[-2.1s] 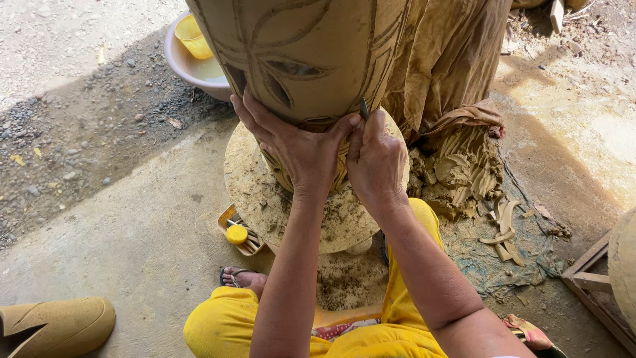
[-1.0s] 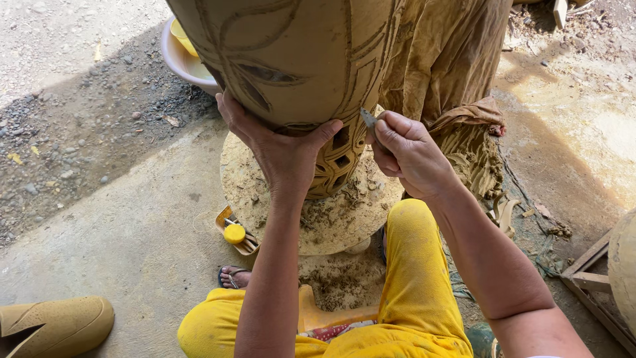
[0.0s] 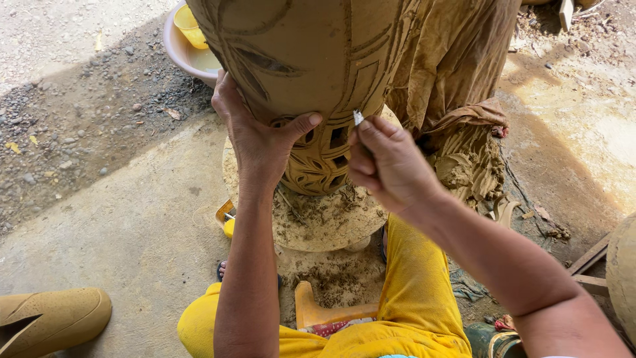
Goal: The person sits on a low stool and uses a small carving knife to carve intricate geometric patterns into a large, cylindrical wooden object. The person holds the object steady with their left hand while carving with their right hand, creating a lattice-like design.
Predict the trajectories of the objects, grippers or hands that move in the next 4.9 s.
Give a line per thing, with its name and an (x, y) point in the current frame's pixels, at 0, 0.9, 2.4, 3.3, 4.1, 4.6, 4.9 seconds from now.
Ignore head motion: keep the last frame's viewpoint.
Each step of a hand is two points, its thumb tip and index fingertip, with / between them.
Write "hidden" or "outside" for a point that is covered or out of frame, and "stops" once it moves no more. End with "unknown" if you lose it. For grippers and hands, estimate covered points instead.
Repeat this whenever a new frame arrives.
small carving knife: (360, 121) (367, 124) (365, 126) (397, 107) (404, 76) (407, 70) (401, 67)
right hand: (363, 120)/(357, 140) (381, 124)/(377, 148) (376, 127)/(372, 146) (406, 126)/(396, 139) (418, 70)/(411, 97) (418, 63)/(413, 89) (408, 61)/(412, 84)

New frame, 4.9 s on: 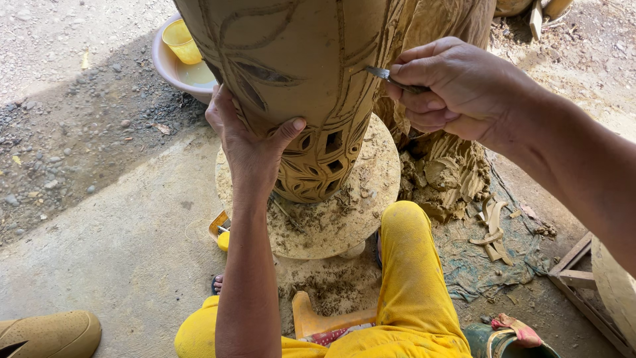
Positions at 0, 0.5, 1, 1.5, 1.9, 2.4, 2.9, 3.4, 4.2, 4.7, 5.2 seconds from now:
small carving knife: (386, 76) (383, 86) (386, 88) (382, 82) (367, 83) (389, 98) (366, 109) (370, 106) (377, 102) hidden hidden
tall carved cylindrical vase: (297, 84) (296, 82) (296, 82) (296, 83) (297, 83) (299, 80) (294, 88) (298, 90) (299, 90) (304, 89) (306, 94)
right hand: (392, 70)/(397, 91) (389, 80)/(384, 106) (398, 81)/(398, 105) (388, 78)/(397, 99) (367, 80)/(372, 101) (408, 106)/(405, 115) (380, 104)/(387, 110) (368, 96)/(387, 110) (386, 97)/(394, 99) (370, 91)/(391, 96) (372, 95)/(394, 106)

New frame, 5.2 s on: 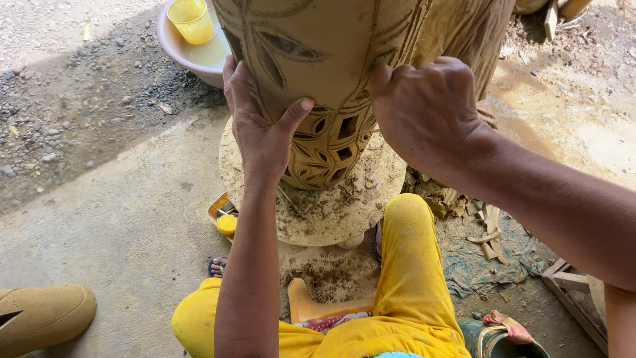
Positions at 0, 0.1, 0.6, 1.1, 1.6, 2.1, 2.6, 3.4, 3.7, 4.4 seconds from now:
small carving knife: hidden hidden (397, 79) (400, 76) (402, 72) (405, 69) (398, 82) (389, 101) (348, 180) (373, 96)
tall carved cylindrical vase: (318, 78) (318, 76) (315, 72) (317, 74) (316, 72) (317, 70) (317, 71) (308, 67) (306, 69) (302, 72)
left hand: (316, 105)/(251, 54) (319, 101)/(250, 51) (314, 101)/(250, 51) (317, 99)/(252, 51) (319, 98)/(247, 58) (320, 98)/(250, 55) (321, 99)/(256, 56) (304, 98)/(232, 70) (336, 168)/(280, 128) (284, 80)/(231, 50)
right hand: (386, 84)/(407, 96) (383, 93)/(406, 111) (415, 76)/(428, 97) (395, 66)/(422, 69) (402, 63)/(403, 61) (421, 68)/(436, 82) (416, 55)/(446, 66) (397, 113)/(399, 117) (360, 193)/(363, 199) (379, 103)/(387, 117)

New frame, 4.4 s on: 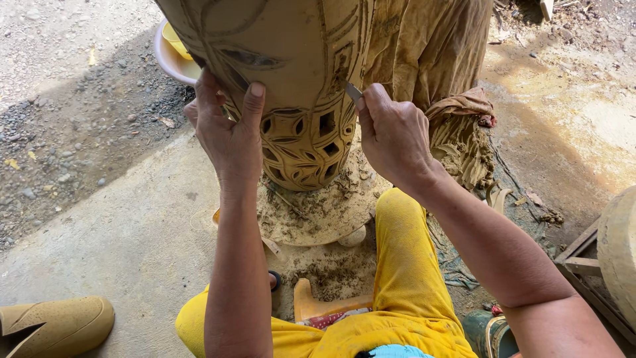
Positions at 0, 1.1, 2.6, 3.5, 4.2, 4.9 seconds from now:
small carving knife: (355, 94) hidden (363, 87) (353, 110) (349, 100) (347, 99)
tall carved cylindrical vase: (282, 78) (293, 80) (299, 83) (285, 80) (285, 81) (282, 74)
left hand: (263, 87)/(213, 63) (269, 91)/(229, 56) (277, 87)/(238, 56) (252, 94)/(215, 56) (254, 92)/(219, 58) (249, 91)/(216, 53)
right hand: (361, 101)/(371, 113) (364, 82)/(373, 92) (362, 98)/(372, 109) (361, 110)/(357, 130) (353, 99)/(353, 120) (333, 88)/(334, 106)

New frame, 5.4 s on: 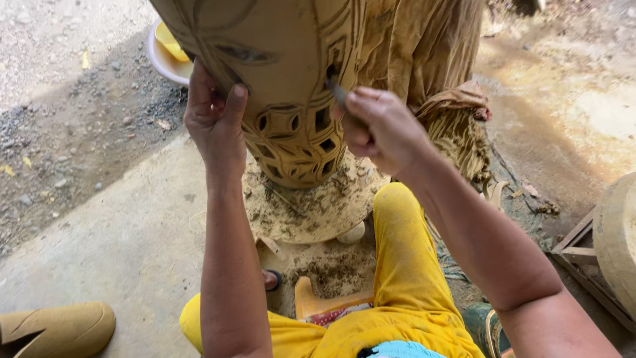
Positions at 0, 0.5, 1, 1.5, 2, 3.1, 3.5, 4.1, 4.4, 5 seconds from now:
small carving knife: (340, 95) (349, 92) (342, 88) (336, 87) (349, 75) (357, 76) (360, 76) (339, 83) (355, 89) (340, 92)
tall carved cylindrical vase: (276, 76) (279, 79) (285, 78) (279, 77) (286, 79) stops
left hand: (244, 91)/(210, 52) (247, 88)/(211, 52) (255, 84)/(214, 53) (251, 91)/(214, 54) (257, 90)/(221, 57) (266, 81)/(227, 49) (263, 78)/(221, 42) (253, 77)/(218, 40) (252, 79)/(217, 41) (253, 90)/(218, 53)
right hand: (357, 97)/(347, 117) (357, 96)/(358, 115) (343, 86)/(345, 107) (339, 87)/(332, 107) (358, 86)/(356, 101) (347, 81)/(349, 93) (367, 79)/(375, 98) (357, 94)/(368, 82) (367, 96)/(361, 114) (342, 93)/(341, 110)

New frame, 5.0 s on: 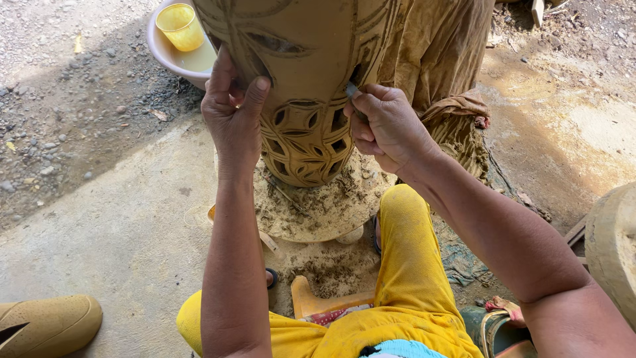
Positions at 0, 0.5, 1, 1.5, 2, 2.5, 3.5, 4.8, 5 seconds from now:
small carving knife: (353, 92) (361, 95) (359, 90) (353, 91) (373, 90) (368, 78) (357, 90) (341, 86) (339, 82)
tall carved cylindrical vase: (300, 76) (298, 78) (300, 73) (301, 76) (297, 72) (298, 73) (289, 64) (277, 67) (277, 66)
left hand: (265, 84)/(231, 44) (264, 85)/(230, 44) (266, 80)/(233, 37) (271, 77)/(236, 38) (266, 75)/(244, 46) (269, 79)/(252, 52) (257, 66)/(232, 35) (209, 69)/(208, 45) (209, 74)/(207, 48)
right hand: (354, 92)/(353, 110) (366, 97)/(363, 117) (364, 94)/(361, 111) (349, 91)/(349, 111) (378, 96)/(389, 109) (372, 85)/(383, 93) (367, 93)/(366, 111) (350, 99)/(355, 92) (351, 89)/(358, 87)

